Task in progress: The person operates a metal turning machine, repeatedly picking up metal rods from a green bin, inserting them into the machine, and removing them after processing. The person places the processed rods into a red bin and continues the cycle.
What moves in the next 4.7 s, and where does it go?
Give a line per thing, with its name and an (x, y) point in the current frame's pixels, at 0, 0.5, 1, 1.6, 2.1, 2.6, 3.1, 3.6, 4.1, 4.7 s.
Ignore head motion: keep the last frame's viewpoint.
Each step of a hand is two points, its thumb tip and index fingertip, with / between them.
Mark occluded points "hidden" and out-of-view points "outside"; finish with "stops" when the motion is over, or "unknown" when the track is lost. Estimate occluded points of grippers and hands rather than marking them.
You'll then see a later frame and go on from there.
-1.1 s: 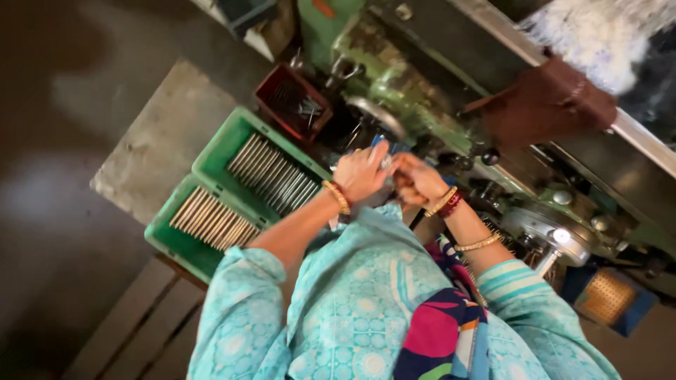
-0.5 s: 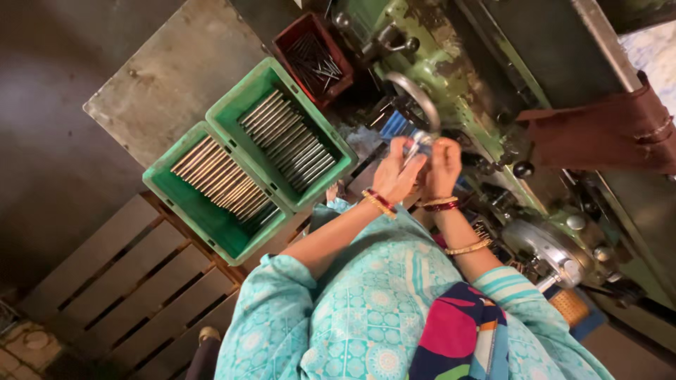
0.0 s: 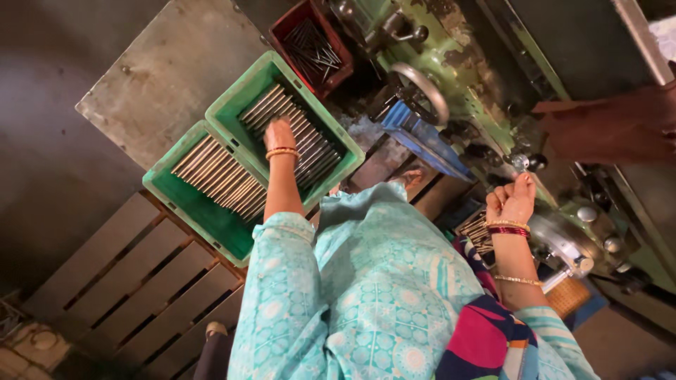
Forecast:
steel rod: hidden hidden hidden hidden (258, 203) (447, 107) (446, 173) (481, 148) (624, 93) outside
small metal clamp ring (drive dog): (521, 163) (513, 158) (485, 148) (488, 160) (487, 160) (464, 126) (484, 145) (497, 154) (568, 178) outside
left hand: (285, 114)/(289, 116) (219, 164)/(215, 163) (279, 193)/(271, 198) (276, 200)/(274, 194) (256, 201)/(257, 188) (416, 92)/(428, 83) (477, 149)/(484, 136) (522, 166)/(514, 150) (621, 191)/(606, 177) outside
right hand: (528, 173)/(519, 178) (517, 171)/(505, 174) (493, 160)/(482, 164) (495, 171)/(485, 175) (493, 171)/(482, 175) (473, 139)/(461, 144) (499, 157)/(486, 162) (505, 158)/(488, 180) (565, 172)/(545, 190) outside

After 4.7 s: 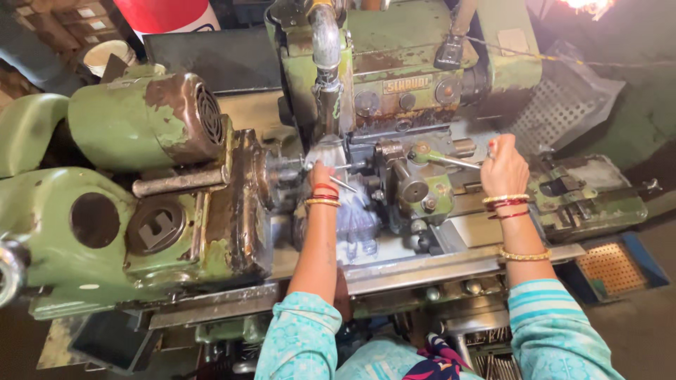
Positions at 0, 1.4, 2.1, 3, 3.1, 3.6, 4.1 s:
steel rod: (336, 180) (340, 177) (334, 179) (333, 169) (333, 169) (325, 169) (325, 169)
steel rod: (340, 167) (340, 167) hidden (334, 182) (335, 182) (268, 236) (162, 323)
small metal clamp ring (drive dog): (308, 165) (310, 168) (310, 175) (303, 173) (303, 173) (295, 174) (295, 174)
left hand: (317, 153)/(322, 156) (317, 157)/(323, 158) (314, 159)/(319, 162) (301, 160)/(313, 159) (300, 158)/(313, 156) (366, 181)/(345, 169) (157, 332)/(149, 327)
right hand: (486, 146)/(491, 146) (481, 177)/(481, 168) (483, 167)/(485, 163) (482, 180)/(477, 168) (499, 176)/(490, 165) (538, 265)/(534, 268) (460, 324)/(464, 317)

